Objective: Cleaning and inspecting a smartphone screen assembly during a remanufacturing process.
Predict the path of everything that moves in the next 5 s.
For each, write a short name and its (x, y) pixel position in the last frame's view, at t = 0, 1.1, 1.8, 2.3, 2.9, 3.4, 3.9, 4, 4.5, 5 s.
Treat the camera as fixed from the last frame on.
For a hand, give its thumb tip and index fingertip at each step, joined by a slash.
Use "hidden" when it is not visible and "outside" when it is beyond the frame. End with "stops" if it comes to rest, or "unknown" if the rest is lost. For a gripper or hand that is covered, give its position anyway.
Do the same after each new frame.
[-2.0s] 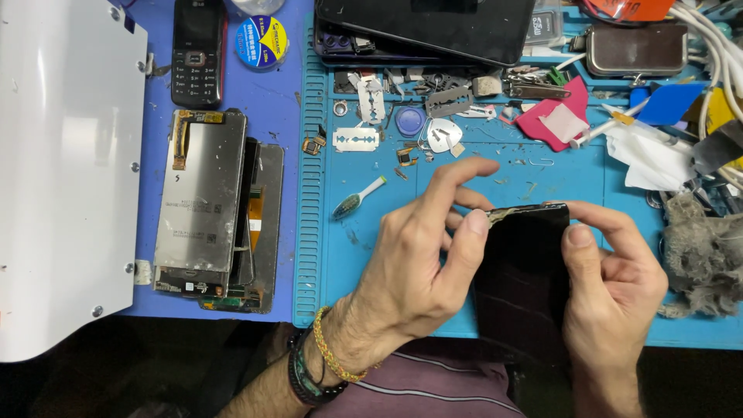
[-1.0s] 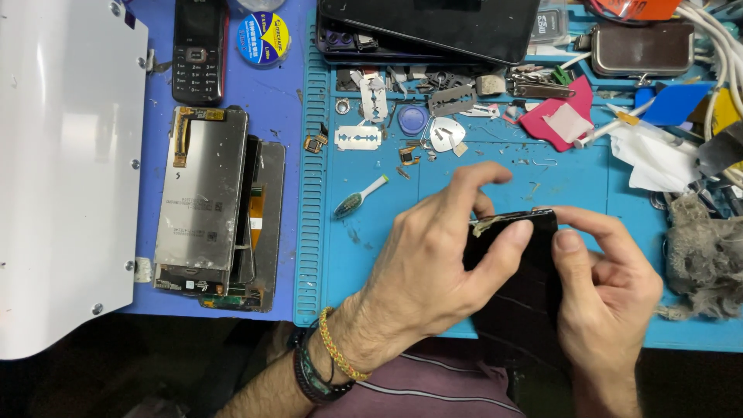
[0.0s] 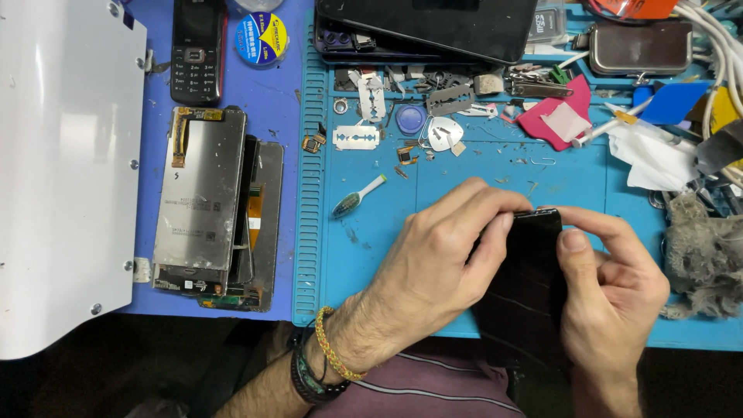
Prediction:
beige strip of old adhesive: hidden hidden (492, 217) (484, 220) (502, 221) (499, 223) (497, 224) (496, 225) (499, 231) (503, 237)
left hand: (509, 217)/(525, 210) (495, 217)/(492, 223) (509, 218)/(500, 220) (508, 225)/(506, 207) (483, 212)/(498, 215) (502, 221)/(507, 221) (491, 224)/(516, 216) (481, 206)/(515, 196) (502, 225)/(495, 233) (494, 220)/(495, 234)
right hand: (569, 233)/(557, 223) (578, 231)/(566, 219) (585, 227)/(572, 217) (595, 225)/(586, 214) (588, 225)/(579, 216) (578, 229)/(568, 221) (575, 229)/(560, 222) (585, 224)/(574, 215) stops

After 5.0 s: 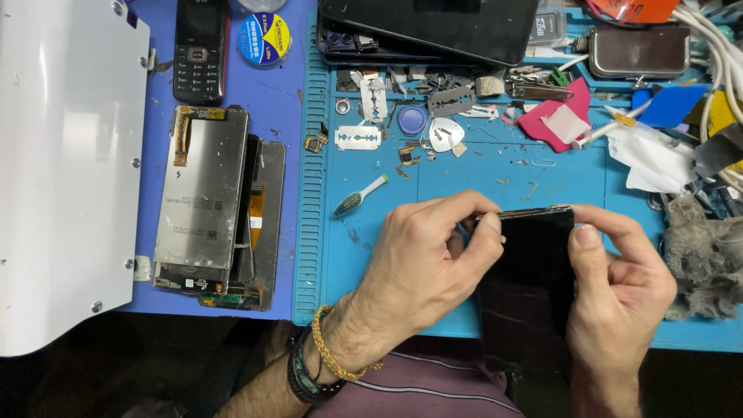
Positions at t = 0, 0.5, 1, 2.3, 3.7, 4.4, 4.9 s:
beige strip of old adhesive: (502, 238) hidden hidden (500, 230) (471, 227) hidden hidden
left hand: (493, 221)/(494, 235) (502, 224)/(493, 227) (495, 221)/(502, 221) (469, 200)/(499, 194) (466, 200)/(490, 189) (510, 246)/(511, 249) (568, 306)/(603, 290)
right hand: (582, 226)/(571, 217) (579, 227)/(566, 216) (582, 226)/(568, 217) (595, 226)/(580, 217) (593, 222)/(578, 211) (557, 240)/(539, 209) (551, 292)/(546, 256)

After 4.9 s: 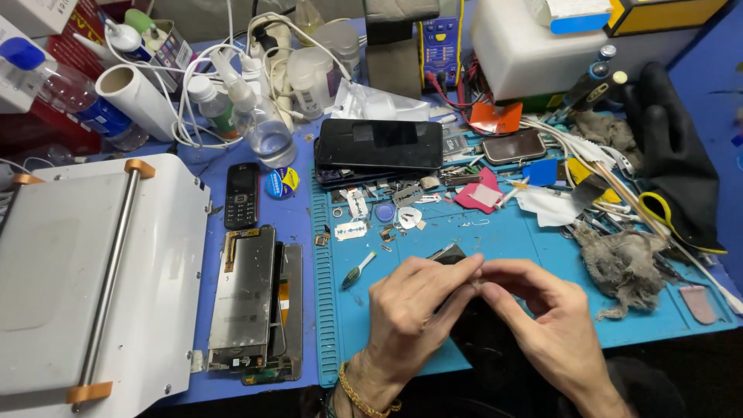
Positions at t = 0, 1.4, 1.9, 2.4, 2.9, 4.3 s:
left hand: (474, 277)/(478, 257) (448, 259)/(452, 244) (473, 308)/(480, 291) (460, 316)/(468, 304) (460, 315)/(470, 304) (462, 327)/(469, 315)
right hand: (485, 290)/(476, 270) outside outside (685, 342)/(668, 391) (614, 348)/(611, 356) (577, 333)/(582, 358)

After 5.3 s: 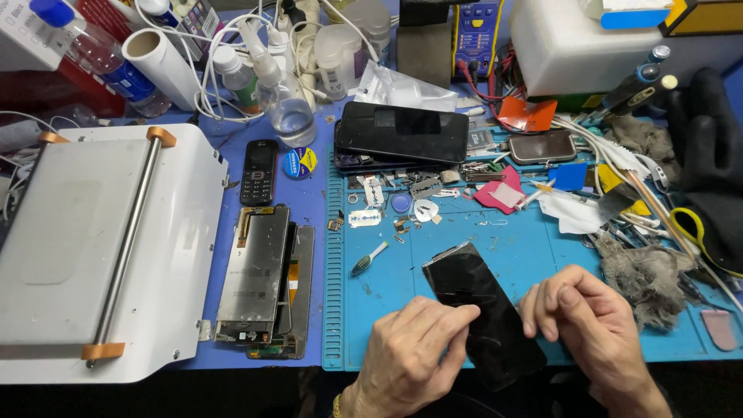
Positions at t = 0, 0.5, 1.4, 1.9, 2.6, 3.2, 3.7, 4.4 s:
black smartphone screen assembly: (484, 316) (484, 316) (484, 316) (484, 316) (484, 316) (484, 316) (484, 310) (477, 294)
left hand: (464, 320)/(474, 310) (462, 319)/(474, 308) (465, 322)/(474, 309) (463, 322)/(475, 309) (486, 350)/(489, 326) (502, 385)/(506, 346) (442, 322)/(443, 315) (416, 309)/(410, 294)
right hand: (563, 291)/(552, 311) (542, 291)/(532, 293) (550, 282)/(540, 286) (552, 282)/(541, 287) (558, 281)/(546, 291) (558, 288)/(564, 289) (483, 330)/(527, 250) (454, 331)/(501, 258)

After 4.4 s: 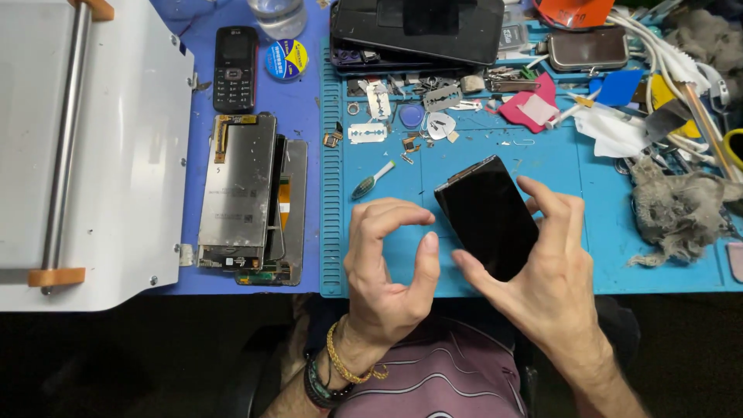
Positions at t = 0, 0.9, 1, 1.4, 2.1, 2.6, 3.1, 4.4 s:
black smartphone screen assembly: (490, 221) (505, 222) (505, 221) (506, 221) (500, 222) (502, 222) (491, 227) (496, 221)
left hand: (427, 236)/(421, 218) (468, 191)/(453, 213) (470, 188)/(451, 213) (482, 191)/(460, 205) (481, 187)/(455, 207) (464, 200)/(470, 189) (493, 183)/(461, 200) (504, 168)/(514, 159)
right hand: (459, 258)/(526, 181) (464, 250)/(541, 186) (464, 250)/(540, 186) (465, 250)/(540, 186) (461, 253)/(537, 186) (461, 249)/(541, 183) (460, 249)/(528, 186) (460, 248)/(534, 183)

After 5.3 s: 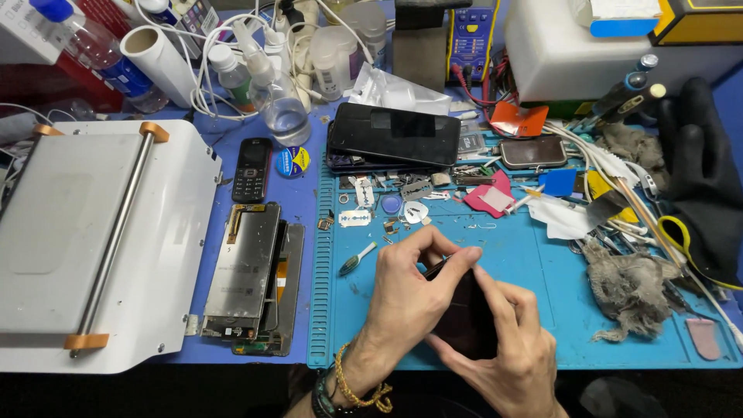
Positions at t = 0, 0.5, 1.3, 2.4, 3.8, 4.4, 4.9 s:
left hand: (476, 249)/(461, 265) (432, 271)/(438, 264) (465, 255)/(416, 278) (427, 270)/(434, 272) (419, 278)/(437, 265) (414, 275)/(432, 261) (408, 279)/(431, 257)
right hand: (431, 328)/(480, 270) (439, 327)/(498, 263) (435, 324)/(489, 263) (437, 323)/(492, 262) (438, 327)/(489, 265) (435, 324)/(485, 260) (435, 324)/(485, 260)

